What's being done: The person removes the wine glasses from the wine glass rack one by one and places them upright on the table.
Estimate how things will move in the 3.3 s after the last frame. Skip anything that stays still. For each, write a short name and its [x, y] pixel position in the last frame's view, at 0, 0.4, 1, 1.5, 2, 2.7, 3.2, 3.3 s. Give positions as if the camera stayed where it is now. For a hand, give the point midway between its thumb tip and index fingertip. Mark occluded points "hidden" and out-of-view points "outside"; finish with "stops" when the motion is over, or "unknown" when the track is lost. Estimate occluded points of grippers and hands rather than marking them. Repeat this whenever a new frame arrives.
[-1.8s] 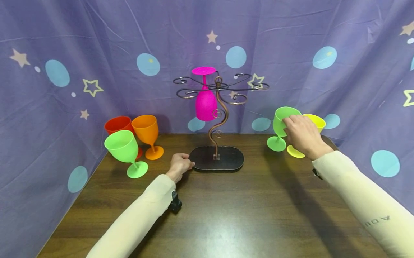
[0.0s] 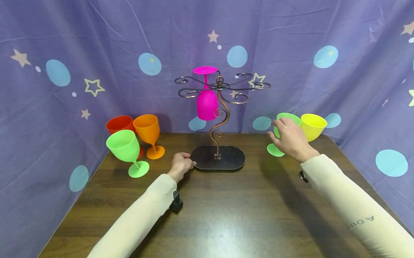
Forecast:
pink plastic wine glass: [208, 99] [208, 99] [208, 99] [208, 99] [208, 99] [208, 99] [199, 98] [197, 100]
left hand: [189, 160] [189, 160] [188, 160] [178, 115] [170, 65] [183, 60] [176, 61] [174, 62]
right hand: [267, 129] [252, 141] [241, 152] [237, 157] stops

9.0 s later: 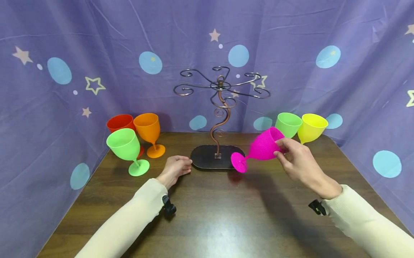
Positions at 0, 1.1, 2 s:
pink plastic wine glass: [260, 149] [300, 146] [301, 147]
right hand: [271, 151] [302, 144] [303, 145]

